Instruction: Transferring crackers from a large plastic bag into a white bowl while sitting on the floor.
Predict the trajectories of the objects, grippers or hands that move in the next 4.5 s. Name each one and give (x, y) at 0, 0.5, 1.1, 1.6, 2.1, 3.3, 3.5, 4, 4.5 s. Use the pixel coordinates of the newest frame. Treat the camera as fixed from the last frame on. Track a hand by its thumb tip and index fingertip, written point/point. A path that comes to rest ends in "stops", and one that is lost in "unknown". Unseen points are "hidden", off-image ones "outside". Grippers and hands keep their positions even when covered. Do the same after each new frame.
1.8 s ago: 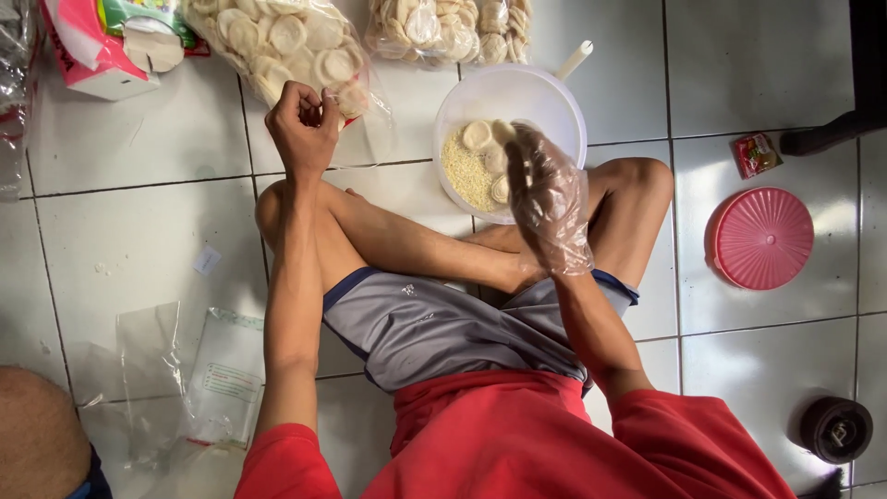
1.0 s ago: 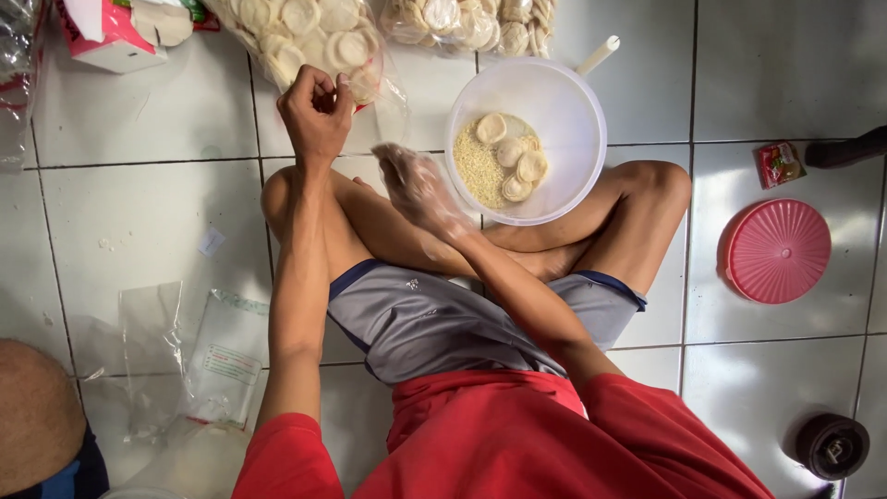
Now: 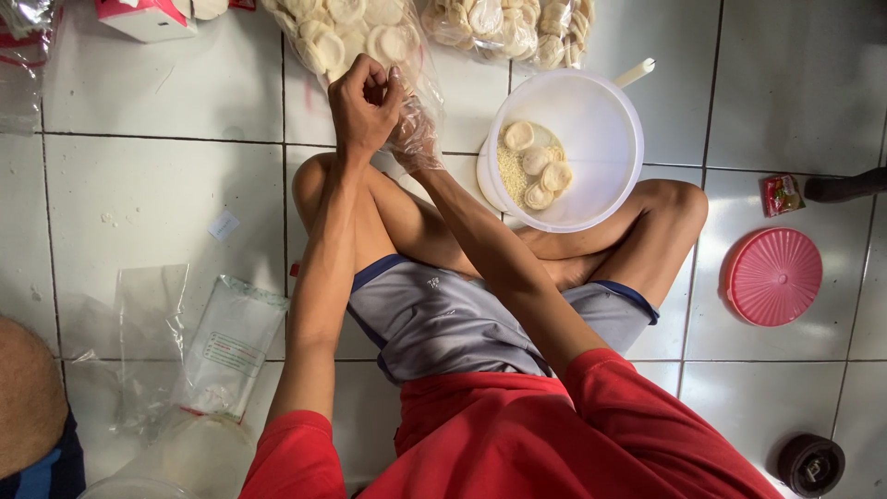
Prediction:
large clear plastic bag of crackers: (353, 30) (356, 30) (368, 25) (378, 17) (371, 19) (357, 20) (361, 20) (362, 15) (369, 19)
round pale cracker: hidden (415, 142) (586, 152) (506, 175) stops
round pale cracker: hidden hidden hidden hidden hidden hidden hidden (422, 160) (568, 154)
right hand: (383, 111)/(386, 97) (439, 159)/(443, 169) (622, 170)/(623, 160) (577, 171)/(596, 147) (553, 182)/(554, 169) (388, 123)/(388, 105) (399, 119)/(398, 116) (442, 174)/(446, 169) (607, 153)/(610, 132)

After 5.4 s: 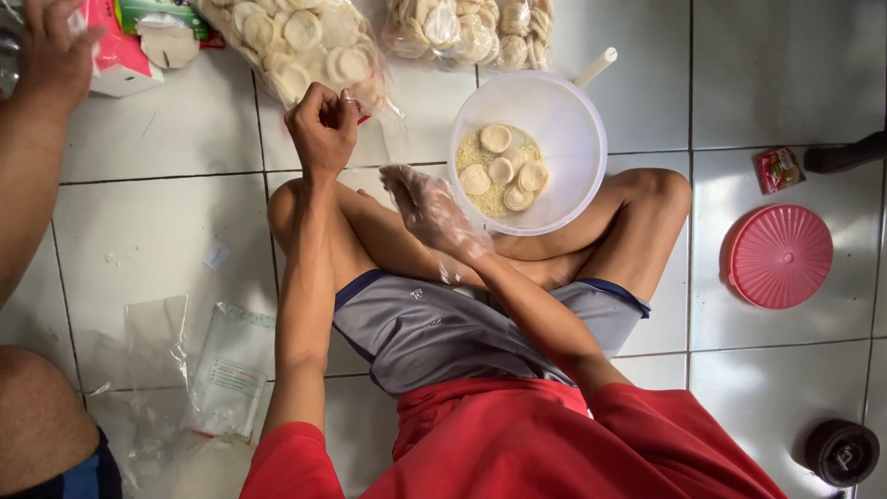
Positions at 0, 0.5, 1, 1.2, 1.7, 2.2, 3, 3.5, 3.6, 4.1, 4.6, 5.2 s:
large clear plastic bag of crackers: (306, 50) (298, 50) (293, 49) (292, 48) (300, 45) (315, 40) (322, 39) (313, 45) (305, 47) stops
round pale cracker: hidden hidden hidden hidden (395, 160) (528, 153) (476, 148) stops
right hand: (395, 186)/(387, 171) (354, 132)/(353, 110) (347, 121)/(348, 112) (356, 126)/(359, 124) (395, 166)/(394, 171) (548, 168)/(545, 150) (554, 143)/(550, 135) (406, 184)/(422, 194) (381, 183)/(391, 187) (356, 133)/(359, 121) (354, 132)/(355, 120) (367, 167)/(376, 152)

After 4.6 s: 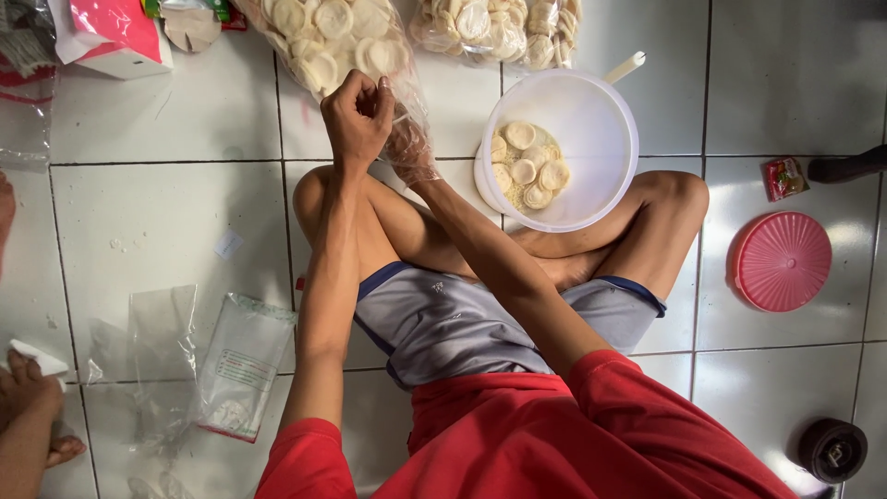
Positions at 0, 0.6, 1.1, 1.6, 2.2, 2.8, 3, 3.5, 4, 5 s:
large clear plastic bag of crackers: (338, 44) (342, 39) (350, 36) (361, 32) (362, 33) (356, 38) (357, 38) (356, 39) (351, 42) (341, 46)
translucent white plastic bowl: (559, 151) (559, 151) (559, 151) (559, 151) (559, 151) (558, 138) (557, 142) (581, 144) stops
round pale cracker: hidden (412, 156) (563, 181) (616, 163) (571, 140) hidden hidden hidden hidden hidden
right hand: (378, 125)/(379, 113) (398, 161)/(408, 147) (536, 183)/(548, 165) (600, 176)/(621, 153) (567, 154)/(575, 130) (536, 221)/(534, 208) (539, 223)/(545, 212) (553, 234)/(560, 209) (429, 184)/(420, 169) (367, 114)/(373, 94)

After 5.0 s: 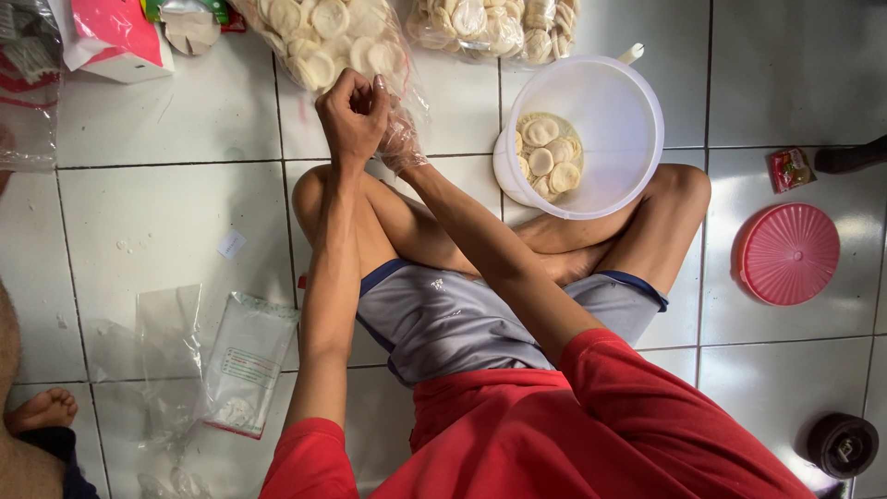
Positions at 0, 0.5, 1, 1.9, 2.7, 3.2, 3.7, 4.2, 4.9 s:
large clear plastic bag of crackers: (334, 42) (340, 37) (350, 32) (362, 27) (353, 38) (348, 45) (339, 43) (338, 54) (355, 51)
small bunch of pale crackers: hidden (399, 120) (542, 161) (610, 154) (599, 160) hidden hidden hidden hidden
right hand: (363, 111)/(370, 90) (408, 124)/(407, 121) (557, 185)/(559, 151) (610, 153)/(616, 128) (589, 153)/(593, 132) (431, 186)/(425, 166) (368, 112)/(363, 100) (379, 112)/(373, 114) (600, 129)/(610, 124)

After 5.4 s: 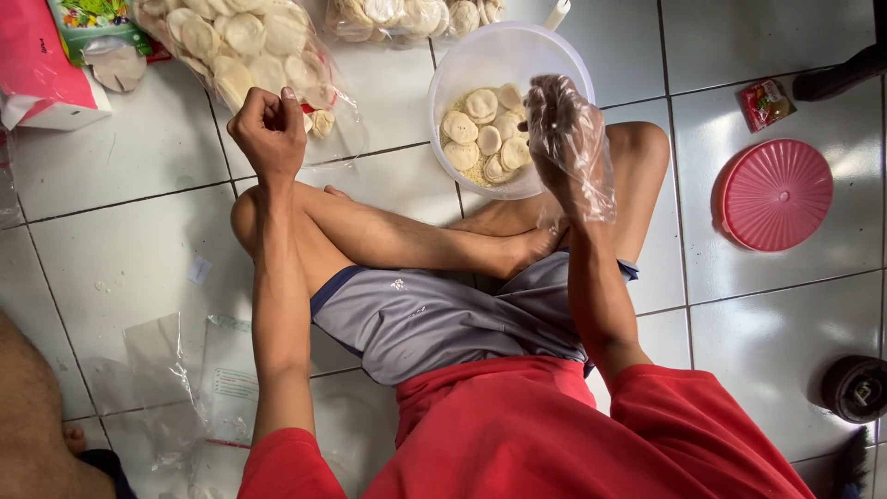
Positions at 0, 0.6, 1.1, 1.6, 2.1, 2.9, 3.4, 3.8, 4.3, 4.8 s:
large clear plastic bag of crackers: (252, 54) (247, 61) (232, 66) (232, 67) (237, 60) (244, 41) (242, 43) (234, 49) stops
small bunch of pale crackers: (320, 122) (320, 122) (329, 132) (341, 144) (356, 160) (512, 125) hidden hidden hidden hidden
left hand: (287, 91)/(279, 123) (280, 91)/(277, 121) (278, 90)/(272, 118) (277, 89)/(272, 117) (277, 88)/(271, 121) (274, 86)/(279, 117) (276, 88)/(279, 118) (275, 93)/(279, 122) (277, 95)/(277, 124) (297, 109)/(284, 133)
right hand: (530, 98)/(526, 91) (317, 163)/(309, 148) (310, 136)/(312, 120) (311, 133)/(306, 131) (362, 172)/(349, 148) (511, 118)/(518, 110) (508, 113)/(520, 104) (490, 122)/(522, 145) (489, 156)/(474, 118) (534, 80)/(499, 35)

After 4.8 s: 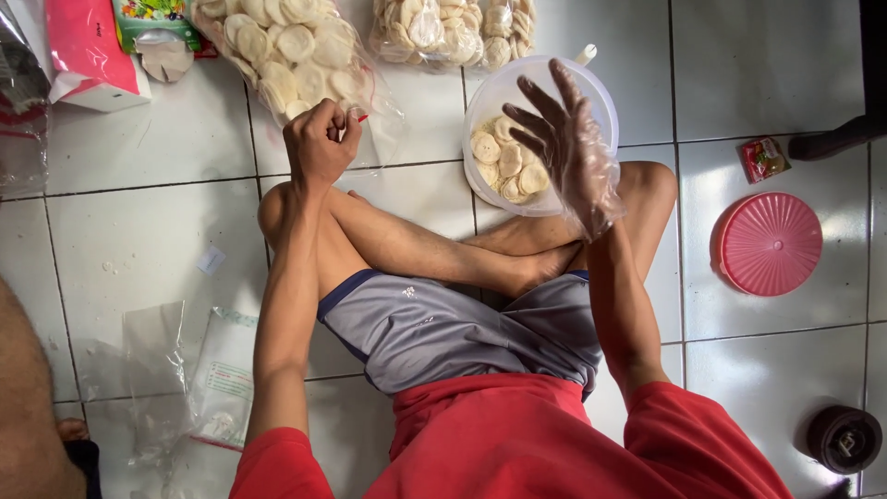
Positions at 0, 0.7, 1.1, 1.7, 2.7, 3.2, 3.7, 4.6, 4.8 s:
large clear plastic bag of crackers: (297, 57) (304, 63) (304, 63) (304, 63) (304, 63) (290, 71) (278, 69) (293, 63) (301, 60)
round pale cracker: hidden hidden hidden hidden hidden hidden hidden (508, 164) (549, 141)
left hand: (351, 115)/(336, 136) (552, 236)/(552, 219) (544, 248)/(555, 243) (519, 215)/(546, 232) (441, 197)/(432, 187) (323, 151)/(311, 149) (322, 145)/(315, 145) stops
right hand: (587, 106)/(552, 66) (640, 109)/(607, 56) (660, 114)/(618, 57) (613, 141)/(562, 101) (556, 150)/(494, 130) (350, 144)/(349, 130) (337, 129)/(344, 117) (505, 181)/(505, 166) (541, 156)/(552, 135)

